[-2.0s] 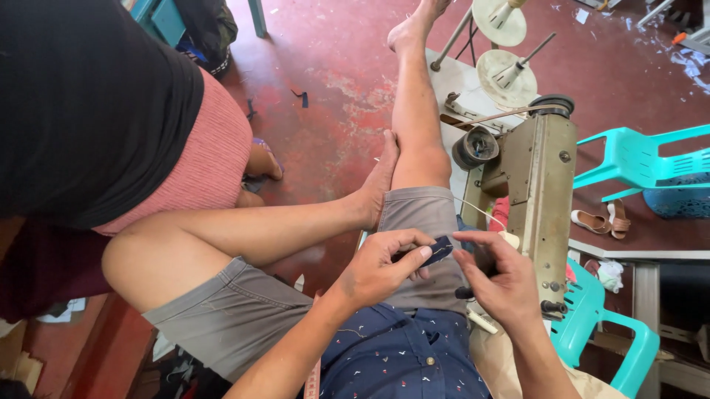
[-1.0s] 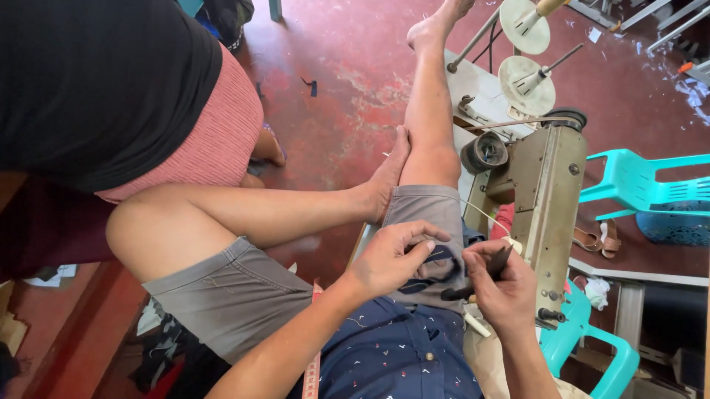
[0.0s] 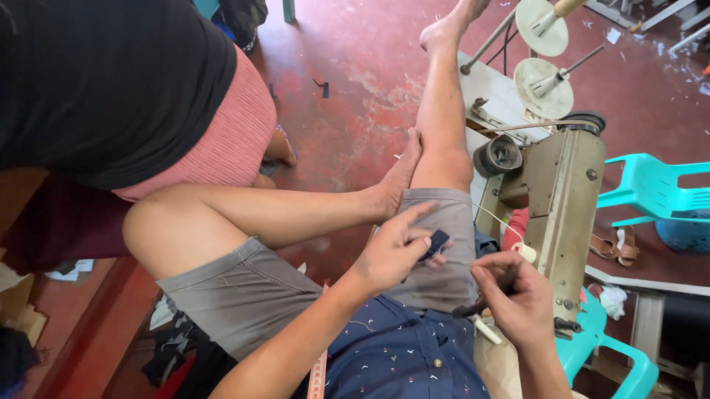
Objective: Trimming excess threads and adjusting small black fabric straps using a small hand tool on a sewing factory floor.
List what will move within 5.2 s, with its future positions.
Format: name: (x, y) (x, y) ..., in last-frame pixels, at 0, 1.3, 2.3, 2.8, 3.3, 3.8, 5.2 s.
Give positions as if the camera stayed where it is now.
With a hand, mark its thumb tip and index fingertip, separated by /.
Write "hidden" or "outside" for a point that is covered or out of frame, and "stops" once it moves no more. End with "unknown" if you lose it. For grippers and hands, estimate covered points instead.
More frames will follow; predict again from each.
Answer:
small dark fabric strap: (436, 243) (452, 232) (459, 241) (447, 230) (440, 216) (438, 220) (436, 222)
dark metal scissors: (497, 288) (495, 269) (493, 256) (485, 268) (494, 266) (475, 263) (487, 267)
left hand: (428, 239)/(440, 205) (450, 240)/(435, 204) (457, 248)/(464, 242) (442, 225)/(446, 210) (431, 213)/(431, 198) (429, 208)/(429, 192) (426, 214)/(427, 208)
right hand: (476, 267)/(477, 268) (482, 245)/(482, 247) (476, 234)/(475, 227) (460, 252)/(465, 248) (480, 248)/(481, 255) (456, 252)/(456, 233) (469, 249)/(468, 257)

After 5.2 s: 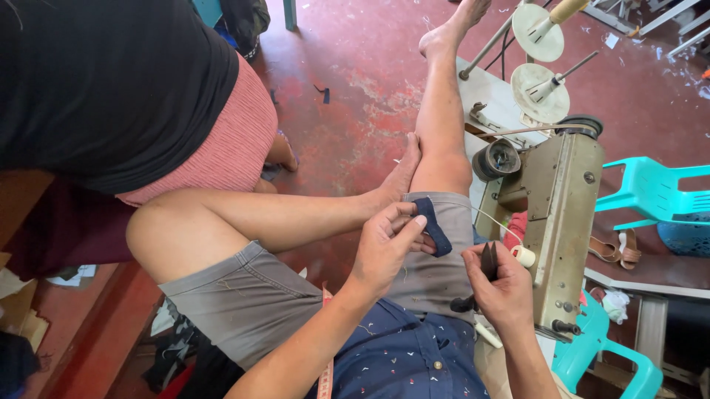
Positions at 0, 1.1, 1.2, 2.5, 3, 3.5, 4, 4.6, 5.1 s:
small dark fabric strap: (434, 227) (432, 228) (440, 233) (450, 241) (443, 245) (441, 248) (435, 237) (441, 237) (432, 233)
dark metal scissors: (486, 272) (487, 270) (479, 273) (485, 262) (483, 265) (467, 267) (487, 261) (474, 260) (468, 260)
left hand: (423, 219)/(425, 214) (425, 225)/(424, 216) (432, 227)/(427, 224) (438, 249)/(450, 247) (431, 251)/(442, 248) (437, 248)/(442, 247) (430, 243)/(440, 234) (432, 247)/(443, 236) (441, 256)/(451, 247)
right hand: (467, 254)/(467, 262) (475, 259)/(472, 255) (456, 262)/(465, 249) (464, 255)/(461, 248) (467, 257)/(464, 254) (453, 264)/(455, 250) (475, 250)/(473, 246) (455, 251)/(453, 248) (456, 255)/(455, 256)

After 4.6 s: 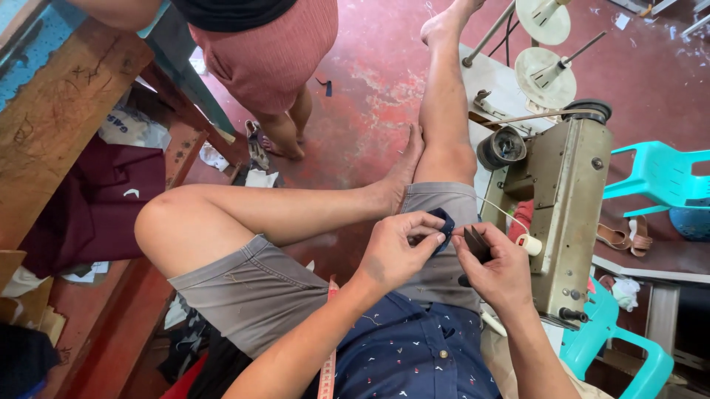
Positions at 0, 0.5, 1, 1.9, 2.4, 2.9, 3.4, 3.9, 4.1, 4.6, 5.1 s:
left hand: (435, 236)/(446, 225) (444, 245)/(454, 236) (443, 242)/(451, 230) (441, 237)/(446, 228) (445, 243)/(453, 239) (443, 235)/(446, 227) (447, 238)/(455, 235) (444, 230)/(447, 224) (447, 233)/(451, 228) (451, 236)/(456, 231) (445, 228)/(447, 219)
right hand: (459, 240)/(456, 237) (460, 244)/(459, 245) (462, 240)/(460, 242) (462, 242)/(461, 240) (459, 242)/(459, 247) (464, 242)/(460, 244) (462, 241)/(462, 244) (469, 238)/(468, 237) (465, 237)/(463, 236) (470, 242)/(469, 243) (461, 242)/(460, 239)

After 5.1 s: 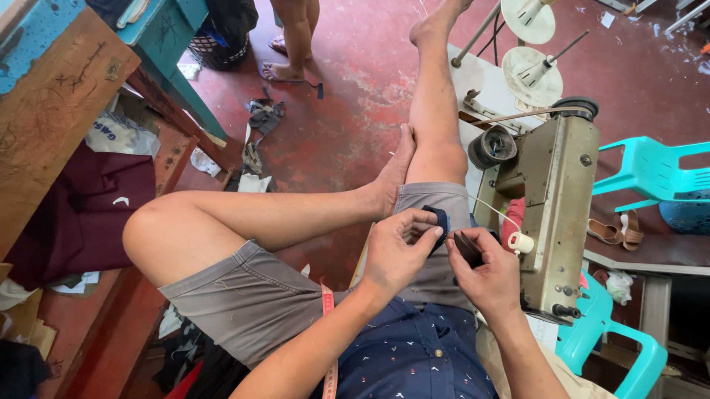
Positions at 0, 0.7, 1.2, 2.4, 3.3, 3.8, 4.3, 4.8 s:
small dark fabric strap: (439, 224) (432, 225) (435, 230) (437, 230) (435, 256) (455, 246) (442, 243) (436, 239)
dark metal scissors: (468, 252) (486, 249) (460, 248) (479, 242) (469, 244) (493, 232) (477, 254) (471, 258)
left hand: (436, 227)/(438, 219) (430, 223)/(430, 214) (437, 228)/(438, 232) (428, 237)/(436, 225) (439, 243)/(445, 228) (428, 258)/(433, 251) (437, 247)/(447, 232) (427, 242)/(435, 231)
right hand: (453, 240)/(451, 238) (473, 239)/(473, 232) (443, 246)/(446, 249) (460, 232)/(457, 219) (450, 246)/(441, 229) (480, 223)/(476, 214) (455, 248)/(456, 229) (448, 251)/(449, 243)

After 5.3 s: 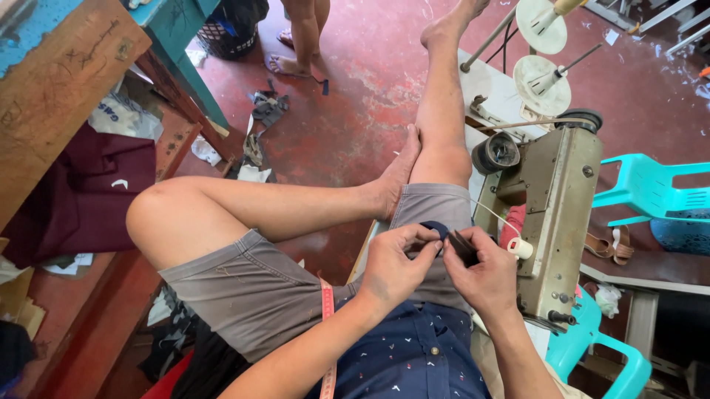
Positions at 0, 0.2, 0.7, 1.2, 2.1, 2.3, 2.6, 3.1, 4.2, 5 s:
small dark fabric strap: (435, 231) (441, 235) (436, 231) (439, 234) (438, 240) (436, 237) (437, 245) (436, 233) stops
left hand: (436, 242)/(444, 236) (436, 243)/(442, 236) (438, 243)/(444, 238) (438, 246)/(446, 238) (434, 247)/(440, 243) (436, 248)/(440, 244) (434, 246)/(439, 242) (428, 238)/(432, 223) (434, 239)/(433, 216) (433, 235)/(432, 214)

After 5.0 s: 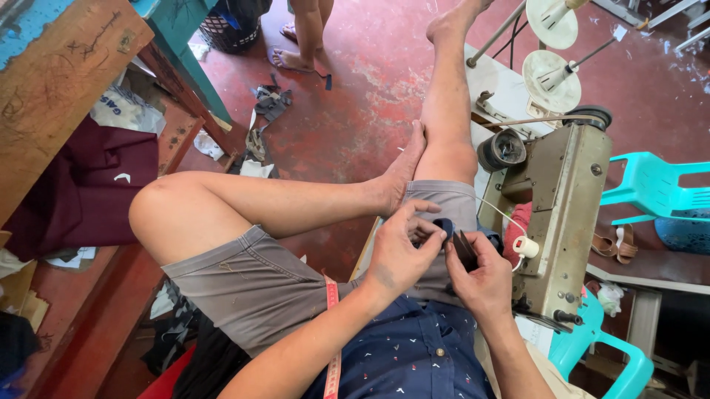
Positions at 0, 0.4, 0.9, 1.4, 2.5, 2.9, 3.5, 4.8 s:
left hand: (438, 232)/(438, 210) (432, 222)/(427, 197) (438, 239)/(431, 203) (436, 246)/(456, 215) (443, 240)/(438, 201) (440, 233)/(427, 192) (437, 227)/(422, 192) (442, 236)/(426, 198)
right hand: (451, 245)/(450, 247) (461, 245)/(462, 236) (452, 244)/(456, 238) (451, 244)/(450, 245) (457, 245)/(457, 248) (455, 243)/(453, 245) (458, 246)/(456, 236) (455, 242)/(453, 241)

